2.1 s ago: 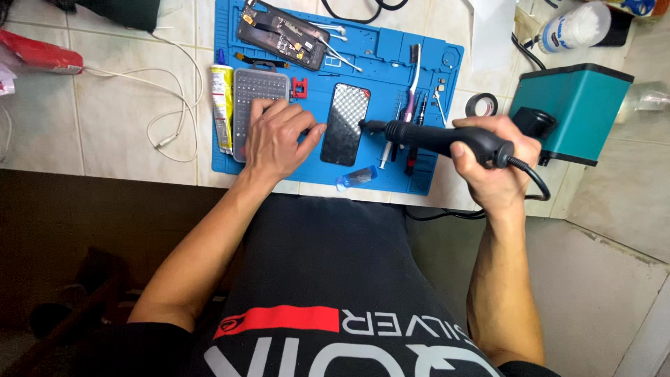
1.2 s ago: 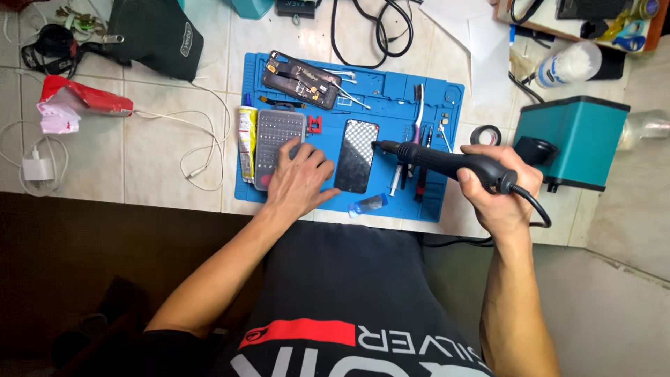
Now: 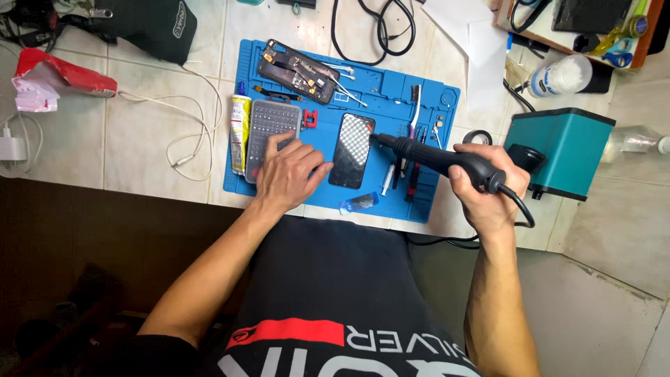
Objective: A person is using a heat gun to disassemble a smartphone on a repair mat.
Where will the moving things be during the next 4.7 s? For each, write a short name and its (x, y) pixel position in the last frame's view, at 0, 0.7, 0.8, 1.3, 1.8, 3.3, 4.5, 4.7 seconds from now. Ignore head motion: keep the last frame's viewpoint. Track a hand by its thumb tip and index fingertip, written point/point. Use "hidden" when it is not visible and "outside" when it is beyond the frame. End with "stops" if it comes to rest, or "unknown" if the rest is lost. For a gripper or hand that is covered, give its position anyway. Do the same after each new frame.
left hand: (330, 162)/(314, 170) (330, 163)/(320, 168) (329, 165)/(324, 166) (340, 200)/(329, 196) (328, 209)/(352, 205) (348, 211)/(340, 207) (323, 176)/(315, 173) (325, 171)/(317, 170)

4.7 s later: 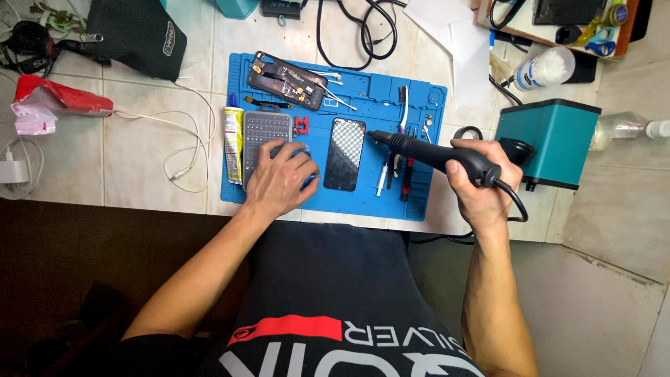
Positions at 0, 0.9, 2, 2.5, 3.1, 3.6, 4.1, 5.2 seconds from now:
black heat gun handpiece: (437, 156) (426, 151) (430, 149) (430, 149) (433, 148) (429, 146) stops
left hand: (320, 175)/(312, 175) (315, 183)/(306, 175) (320, 170)/(306, 174) (317, 166)/(307, 173) (317, 165)/(313, 165) (317, 165)/(303, 173) (315, 163)/(307, 169) (312, 161)/(311, 164)
right hand: (450, 158)/(457, 144) (440, 153)/(449, 136) (449, 152)/(451, 134) (451, 149)/(453, 132) (457, 147)/(459, 131) (442, 151)/(453, 132) (442, 146)/(449, 129) (442, 143)/(450, 126)

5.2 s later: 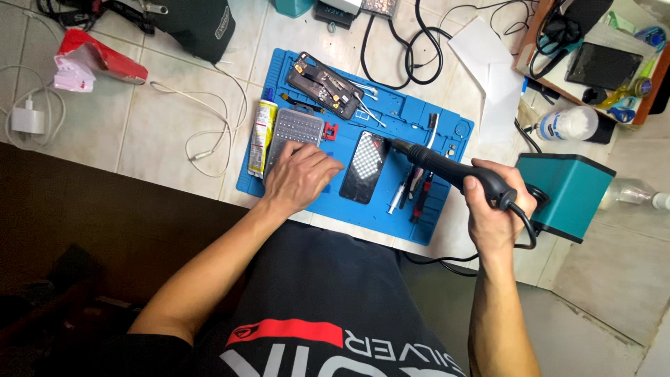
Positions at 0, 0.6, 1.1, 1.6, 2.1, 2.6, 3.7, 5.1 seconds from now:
left hand: (339, 168)/(335, 170) (339, 176)/(337, 170) (338, 178)/(337, 172) (332, 180)/(337, 171) (331, 174)/(336, 173) (336, 176)/(335, 176) (340, 171)/(340, 169) (340, 183)/(330, 184)
right hand: (471, 175)/(481, 160) (473, 178)/(483, 164) (468, 178)/(479, 165) (470, 174)/(480, 163) (474, 175)/(482, 166) (477, 171)/(484, 160) (480, 169)/(488, 158) (486, 173)/(494, 163)

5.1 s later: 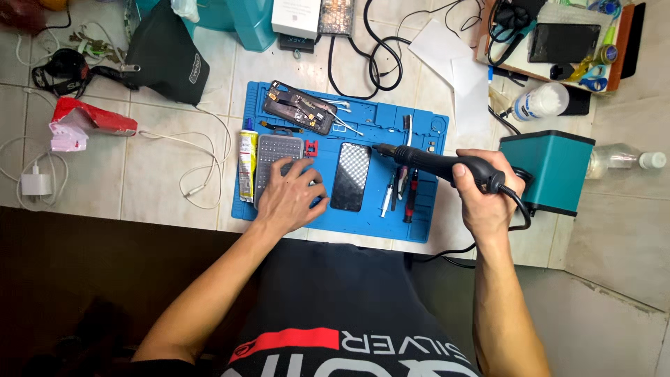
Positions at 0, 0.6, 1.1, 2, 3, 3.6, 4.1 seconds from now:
left hand: (327, 196)/(318, 198) (323, 199)/(321, 188) (326, 200)/(316, 200) (320, 198)/(324, 183) (327, 192)/(321, 194) (324, 187)/(317, 191) (325, 190)/(327, 182)
right hand: (459, 163)/(465, 152) (455, 165)/(461, 155) (458, 166)/(464, 155) (460, 173)/(467, 160) (454, 168)/(460, 158) (447, 166)/(452, 156) (454, 167)/(460, 153)

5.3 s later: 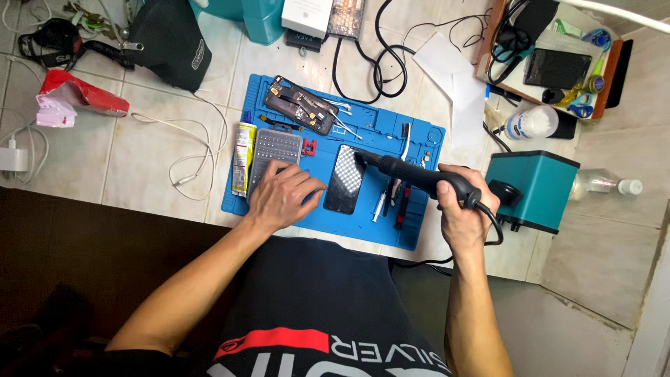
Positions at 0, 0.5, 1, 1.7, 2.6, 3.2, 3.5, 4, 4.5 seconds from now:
black heat gun handpiece: (421, 177) (419, 175) (420, 175) (424, 175) (421, 185) (425, 185) (431, 186) (428, 185) (419, 177)
right hand: (439, 180)/(443, 168) (438, 178)/(442, 165) (437, 177)/(442, 164) (441, 177)/(445, 164) (442, 189)/(445, 175) (450, 189)/(452, 174) (463, 190)/(464, 173) (459, 190)/(455, 173) (440, 179)/(441, 166)

